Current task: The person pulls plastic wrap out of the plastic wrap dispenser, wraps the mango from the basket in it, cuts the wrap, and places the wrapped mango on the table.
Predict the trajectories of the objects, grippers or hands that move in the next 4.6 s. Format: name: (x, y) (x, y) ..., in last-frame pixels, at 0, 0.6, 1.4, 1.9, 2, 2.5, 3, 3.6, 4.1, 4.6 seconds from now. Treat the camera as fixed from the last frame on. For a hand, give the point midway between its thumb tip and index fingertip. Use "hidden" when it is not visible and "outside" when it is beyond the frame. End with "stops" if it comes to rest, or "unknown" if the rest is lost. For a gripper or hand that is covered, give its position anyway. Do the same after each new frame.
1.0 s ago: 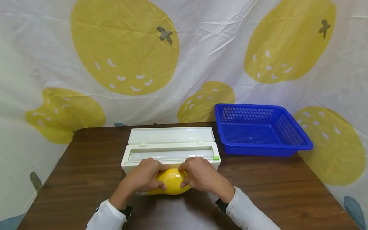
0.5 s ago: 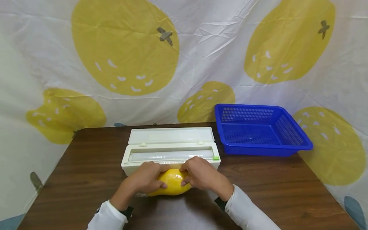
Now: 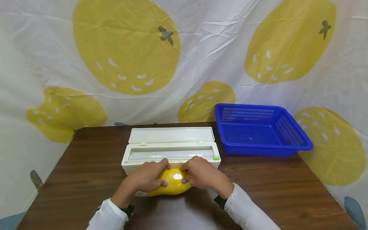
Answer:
yellow mango: (169, 182) (170, 182) (171, 184) (171, 184) (171, 184) (172, 186) (169, 186) (172, 191) stops
sheet of clear plastic wrap: (171, 177) (172, 178) (173, 180) (173, 180) (172, 180) (173, 182) (173, 182) (185, 189) stops
left hand: (167, 172) (168, 178) (167, 180) (167, 181) (168, 181) (165, 183) (167, 175) (196, 161) (214, 157) (206, 158)
right hand: (180, 174) (181, 174) (179, 174) (178, 174) (178, 174) (179, 176) (206, 155) (204, 159) stops

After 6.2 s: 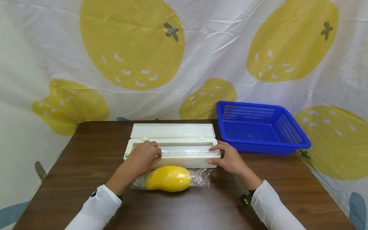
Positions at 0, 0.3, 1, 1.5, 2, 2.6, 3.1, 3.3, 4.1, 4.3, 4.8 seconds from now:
yellow mango: (168, 179) (168, 179) (168, 179) (167, 177) (167, 177) (166, 181) (168, 188) (169, 193) (176, 177) (176, 169) (184, 161)
sheet of clear plastic wrap: (170, 176) (170, 176) (170, 177) (167, 174) (167, 174) (166, 180) (168, 188) (169, 193) (177, 176) (177, 168) (186, 160)
left hand: (160, 155) (159, 157) (159, 161) (158, 163) (155, 173) (168, 163) (170, 176) (171, 182) (177, 177) (175, 168) (184, 158)
right hand: (205, 152) (206, 151) (186, 161) (171, 167) (175, 174) (175, 177) (179, 182) (180, 184) (180, 189) (179, 175) (175, 138)

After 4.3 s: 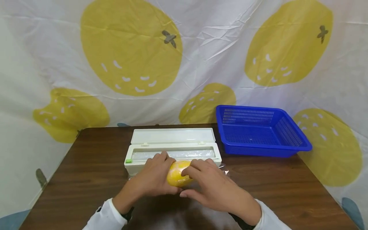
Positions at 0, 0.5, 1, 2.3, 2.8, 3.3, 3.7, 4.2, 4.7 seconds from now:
yellow mango: (175, 174) (182, 166) (183, 167) (185, 161) (188, 158) (191, 156) (192, 157) (190, 154) (186, 160)
sheet of clear plastic wrap: (176, 174) (182, 166) (183, 167) (185, 161) (188, 158) (191, 157) (192, 158) (190, 154) (186, 160)
left hand: (176, 173) (184, 163) (183, 163) (182, 158) (186, 154) (189, 153) (189, 153) (187, 151) (184, 156)
right hand: (179, 180) (174, 143) (177, 141) (187, 139) (195, 136) (200, 136) (201, 136) (198, 133) (186, 154)

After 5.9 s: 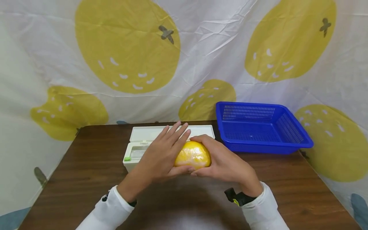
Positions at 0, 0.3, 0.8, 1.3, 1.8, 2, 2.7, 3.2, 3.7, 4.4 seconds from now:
yellow mango: (186, 156) (187, 156) (187, 156) (182, 153) (179, 150) (180, 151) (183, 152) (188, 149) (178, 160) hidden
sheet of clear plastic wrap: (186, 156) (187, 156) (187, 156) (182, 153) (179, 150) (180, 151) (183, 152) (188, 149) (178, 160) hidden
left hand: (188, 145) (182, 142) (170, 137) (163, 131) (156, 129) (158, 131) (165, 132) (173, 145) (168, 160) unknown
right hand: (187, 154) (188, 153) (188, 153) (184, 151) (180, 144) (190, 134) (195, 133) (199, 131) (194, 142) unknown

